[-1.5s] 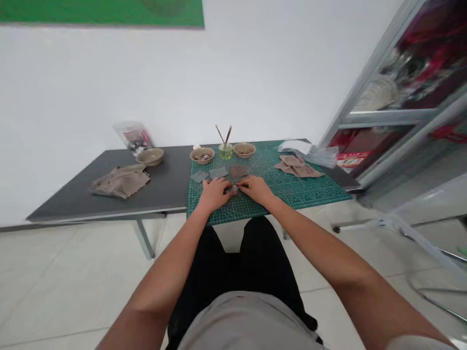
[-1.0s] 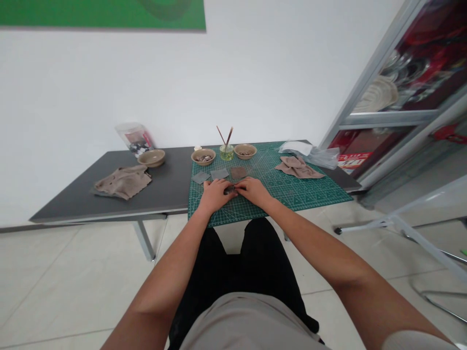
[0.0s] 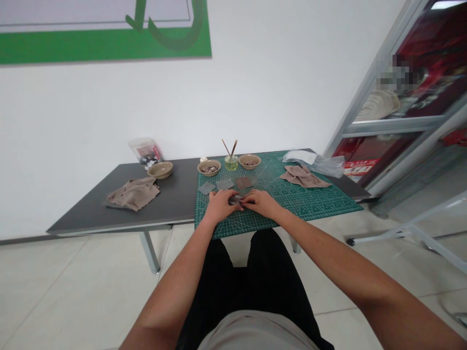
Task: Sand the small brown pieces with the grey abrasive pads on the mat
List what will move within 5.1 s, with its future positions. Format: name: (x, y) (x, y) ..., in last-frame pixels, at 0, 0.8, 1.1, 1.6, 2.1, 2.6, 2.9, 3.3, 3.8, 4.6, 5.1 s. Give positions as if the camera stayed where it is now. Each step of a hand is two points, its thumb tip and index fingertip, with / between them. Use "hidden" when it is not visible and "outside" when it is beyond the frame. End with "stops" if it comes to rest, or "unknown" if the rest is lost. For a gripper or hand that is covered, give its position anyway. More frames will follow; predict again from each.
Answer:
small dark brown piece: (235, 200) (231, 198) (231, 196) (228, 198) (222, 193) (222, 195) (228, 197) stops
worn grey-brown abrasive pad: (239, 203) (236, 198) (237, 199) (239, 194) (235, 195) (239, 185) (254, 182) (258, 184) (258, 189) (261, 172) (259, 176)
left hand: (241, 205)/(238, 196) (235, 199)/(237, 194) (228, 199)/(237, 192) (232, 199)/(237, 194) (228, 194)/(226, 190) (227, 197)/(229, 193) (231, 200)/(233, 197) (230, 199)/(233, 195) (230, 199)/(232, 196) (230, 199)/(234, 192) (230, 199)/(234, 192)
right hand: (241, 204)/(238, 204) (237, 203)/(234, 203) (236, 199)/(234, 200) (234, 198)/(236, 191) (234, 199)/(237, 187) (240, 191)/(241, 190) (255, 186)/(256, 186) (257, 190)/(257, 190) (259, 193)/(259, 190) (260, 175)/(269, 171) (257, 179)/(260, 176)

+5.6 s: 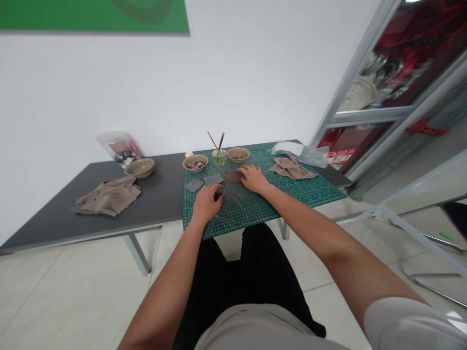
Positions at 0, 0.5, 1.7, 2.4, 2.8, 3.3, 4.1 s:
brown-faced abrasive pad with pale grey back: (233, 176) (234, 178) (229, 186) (229, 189) (232, 185) (234, 187) (241, 181)
left hand: (220, 197)/(224, 189) (220, 196)/(224, 189) (220, 195)/(219, 180) (219, 195)/(221, 189) (221, 196)/(224, 195) (218, 194)/(220, 191) (219, 191)/(219, 188)
right hand: (242, 177)/(237, 171) (235, 185)/(231, 177) (237, 182)/(237, 183) (237, 181)/(235, 179) (229, 188)/(236, 171) (235, 189)/(236, 187) (231, 185)/(245, 171)

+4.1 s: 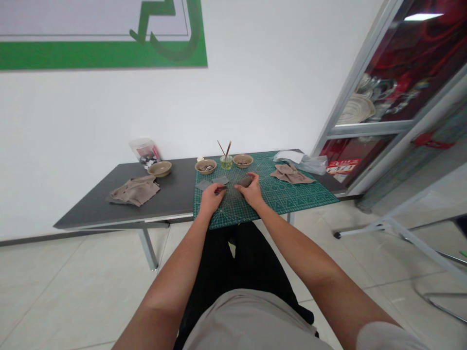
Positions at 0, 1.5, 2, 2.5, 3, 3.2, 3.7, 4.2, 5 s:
brown-faced abrasive pad with pale grey back: (244, 181) (235, 187) (235, 189) (234, 190) stops
right hand: (236, 185)/(248, 174) (232, 186)/(237, 182) (229, 187)/(234, 185) (227, 189)/(232, 186) stops

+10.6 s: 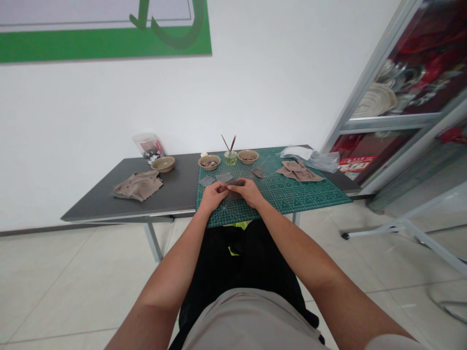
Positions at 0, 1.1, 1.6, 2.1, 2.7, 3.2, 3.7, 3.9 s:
right hand: (228, 187)/(232, 186) (230, 187)/(241, 187) (229, 188)/(241, 187) (229, 190)/(237, 189) (230, 188)/(237, 187) (233, 184)/(241, 184) (235, 200)/(233, 194) (238, 199)/(239, 199)

